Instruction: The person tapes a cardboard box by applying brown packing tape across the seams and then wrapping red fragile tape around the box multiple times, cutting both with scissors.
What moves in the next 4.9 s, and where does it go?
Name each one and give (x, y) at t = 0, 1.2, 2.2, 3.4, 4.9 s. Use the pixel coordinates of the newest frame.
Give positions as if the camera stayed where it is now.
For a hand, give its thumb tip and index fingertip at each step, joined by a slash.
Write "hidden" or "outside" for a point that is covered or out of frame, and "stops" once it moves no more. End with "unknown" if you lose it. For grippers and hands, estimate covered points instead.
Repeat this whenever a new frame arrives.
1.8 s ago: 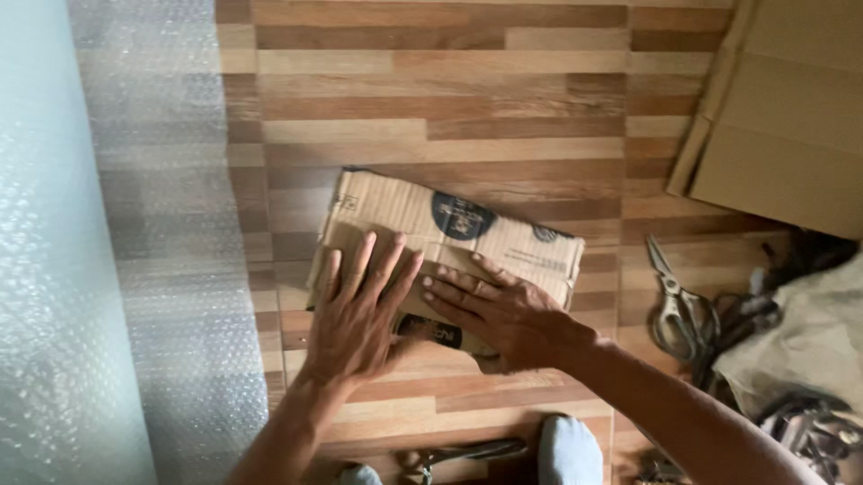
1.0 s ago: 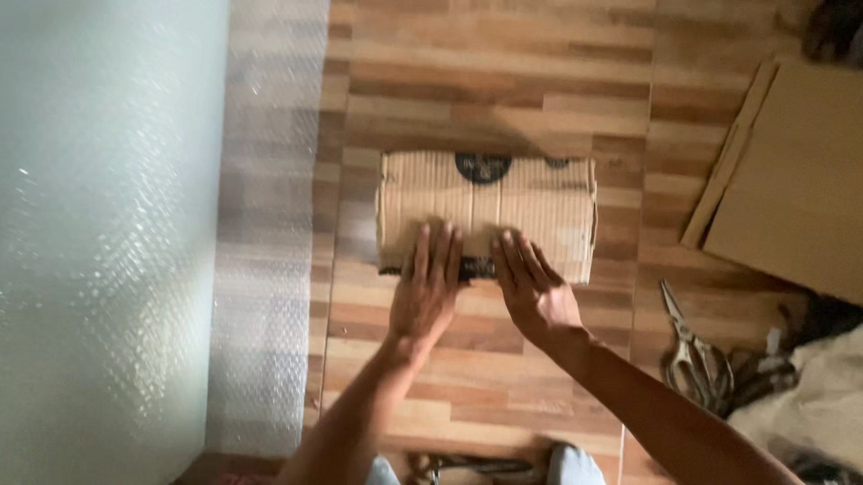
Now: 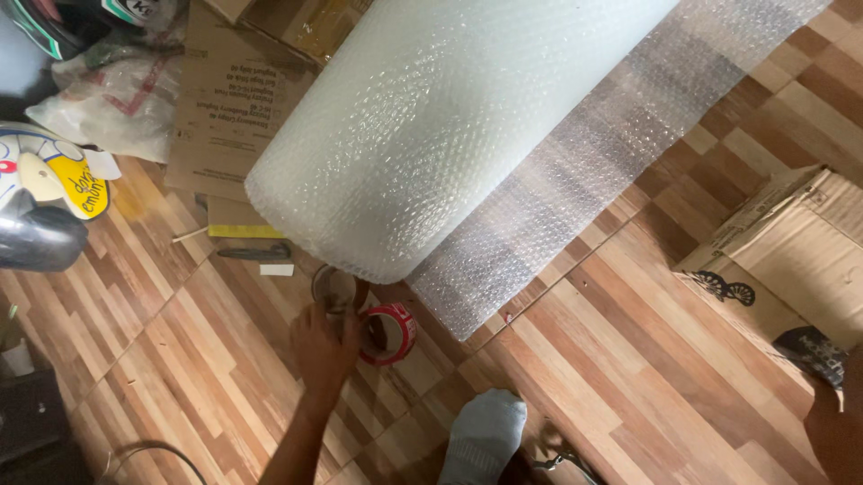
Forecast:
printed cardboard box: (789, 269) (768, 316) (770, 355) (749, 341) (749, 341)
brown packing tape roll: (337, 290) outside outside (849, 344) outside
left hand: (355, 311)/(336, 299) (809, 258)/(819, 248) (746, 322)/(786, 303) (762, 381)/(849, 304) (757, 351)/(822, 309)
right hand: (720, 334)/(754, 305) (743, 391)/(757, 357) (783, 369)/(802, 346) (755, 369)/(777, 341) (836, 365)/(862, 359)

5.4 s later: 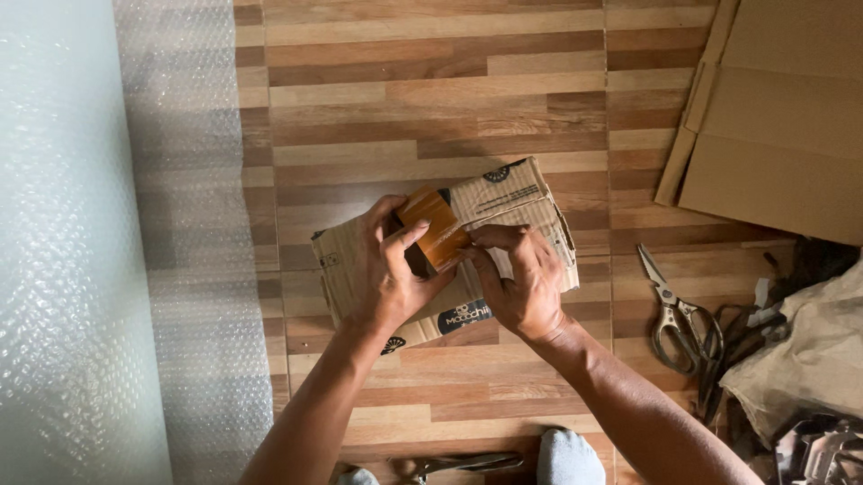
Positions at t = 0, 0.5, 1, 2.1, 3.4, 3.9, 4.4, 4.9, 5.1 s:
brown packing tape roll: (431, 230) (430, 233) (427, 235) (424, 231) (439, 247) (438, 244) (436, 261) (446, 276) (451, 282)
left hand: (459, 259)/(420, 221) (457, 262)/(418, 223) (457, 263)/(422, 225) (455, 253)/(417, 220) (451, 247)/(439, 168) (435, 196)/(470, 144) (422, 183)/(414, 156) (425, 181)/(423, 152) (420, 166)/(417, 135)
right hand: (474, 244)/(479, 231) (472, 250)/(474, 246) (470, 237)/(477, 234) (462, 238)/(473, 230) (455, 279)/(446, 243) (446, 275)/(442, 242) (429, 295)/(445, 265) (442, 305)/(460, 279) (438, 305)/(457, 293)

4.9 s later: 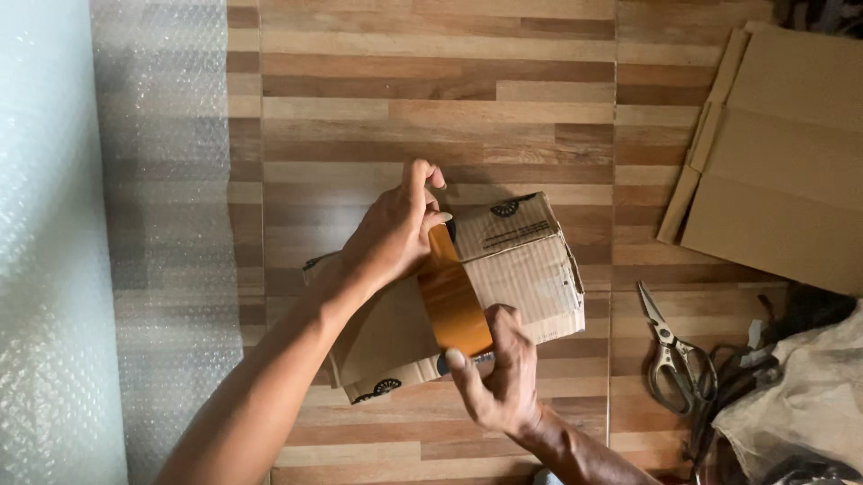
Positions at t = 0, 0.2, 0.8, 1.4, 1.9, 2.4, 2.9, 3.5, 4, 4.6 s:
brown packing tape roll: (458, 321) (465, 331) (467, 334) (465, 329) (469, 326) (485, 381) (474, 384) stops
left hand: (432, 210)/(432, 182) (426, 193)/(425, 162) (433, 218)/(428, 193) (419, 235)/(431, 217) (454, 369)/(420, 289) (450, 356)/(431, 293) (444, 366)/(473, 316) (449, 371)/(475, 318) (450, 370)/(455, 309) (433, 340)/(458, 313)
right hand: (452, 349)/(471, 320) (447, 347)/(465, 333) (449, 342)/(465, 322) (456, 337)/(463, 325) (467, 339)/(476, 334) (488, 377)/(494, 382) (557, 333)/(577, 321) (560, 299)/(567, 249) (553, 275)/(560, 242) (566, 274)/(549, 254)

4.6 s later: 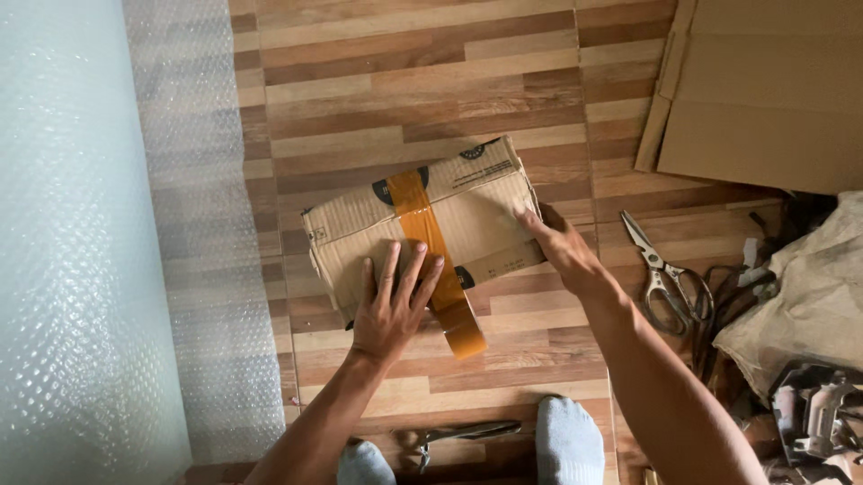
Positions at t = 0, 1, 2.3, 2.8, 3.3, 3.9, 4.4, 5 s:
printed cardboard box: (423, 230) (425, 228) (430, 205) (403, 150) (389, 144) (421, 171) (425, 188) (435, 182)
brown packing tape roll: (462, 331) (462, 331) (491, 294) (445, 185) (426, 132) (471, 174) (477, 214) (498, 289)
left hand: (422, 290)/(438, 259) (417, 276)/(418, 241) (397, 257)/(383, 203) (369, 150)/(347, 94) (394, 209)/(336, 98) (412, 215)/(391, 116) (424, 225)/(381, 147) (431, 222)/(388, 138)
right hand: (528, 212)/(523, 205) (536, 178)/(536, 179) (480, 277)/(483, 280) (421, 143)/(427, 171) (389, 72)/(397, 109) (431, 134)/(430, 149) (450, 187)/(449, 193) (474, 273)/(480, 282)

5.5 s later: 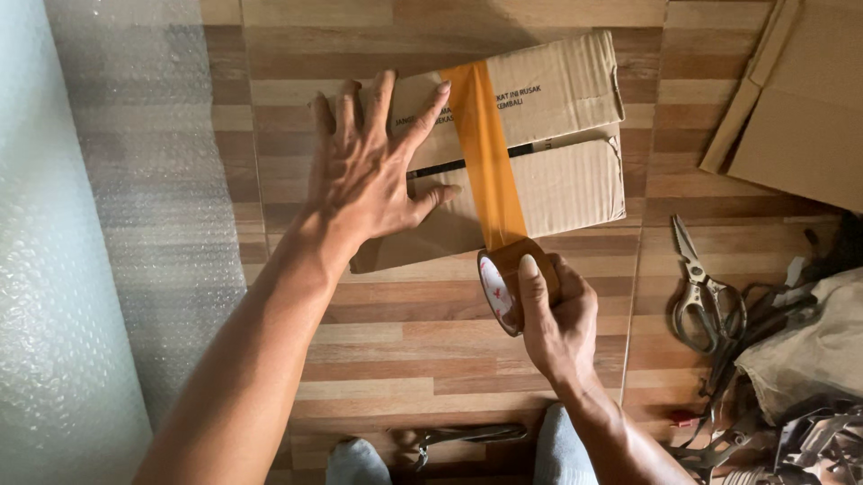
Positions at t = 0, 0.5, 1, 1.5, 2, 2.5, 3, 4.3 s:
printed cardboard box: (472, 151) (469, 148) (467, 144) (463, 141) (465, 142) (465, 145) (469, 129) (465, 65)
brown packing tape roll: (518, 286) (504, 283) (505, 287) (502, 286) (499, 279) (494, 273) (497, 270) (496, 207)
left hand: (453, 201)/(436, 88) (463, 224)/(434, 74) (454, 222)/(489, 106) (450, 233)/(497, 113) (438, 277)/(497, 163) (444, 259)/(511, 198) (439, 250)/(500, 106) (412, 172)/(475, 27)
right hand: (526, 265)/(513, 271) (504, 260)/(499, 267) (498, 277)/(499, 285) (497, 278)/(498, 286) (500, 270)/(498, 279) (489, 259)/(484, 266) (498, 279)/(496, 278) (512, 232)/(503, 225)

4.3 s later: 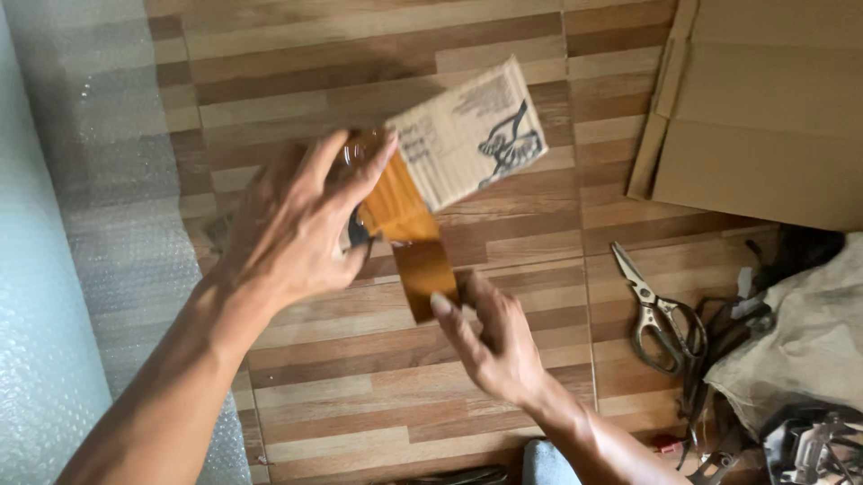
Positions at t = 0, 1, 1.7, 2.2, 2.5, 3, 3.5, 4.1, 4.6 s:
printed cardboard box: (384, 168) (373, 256) (373, 256) (373, 256) (373, 256) (366, 253) (392, 248) (393, 234) (385, 216)
brown packing tape roll: (429, 283) (419, 348) (436, 357) (415, 371) (384, 429) (394, 449) (383, 456) (378, 458) (377, 464)
metal scissors: (655, 309) (655, 302) (574, 288) (539, 295) (513, 344) (477, 407) stops
left hand: (356, 256)/(385, 141) (426, 331)/(378, 298) (445, 340)/(425, 304) (442, 365)/(421, 330) (416, 430)/(395, 387) (420, 455)/(402, 420) (401, 462)/(385, 430) stops
right hand: (442, 305)/(439, 297) (651, 341)/(690, 317) (579, 337)/(586, 299) (546, 347)/(563, 298) (528, 376)/(519, 319) (407, 297)/(375, 186) (413, 297)/(393, 180) (440, 288)/(415, 148) (451, 204)/(466, 178)

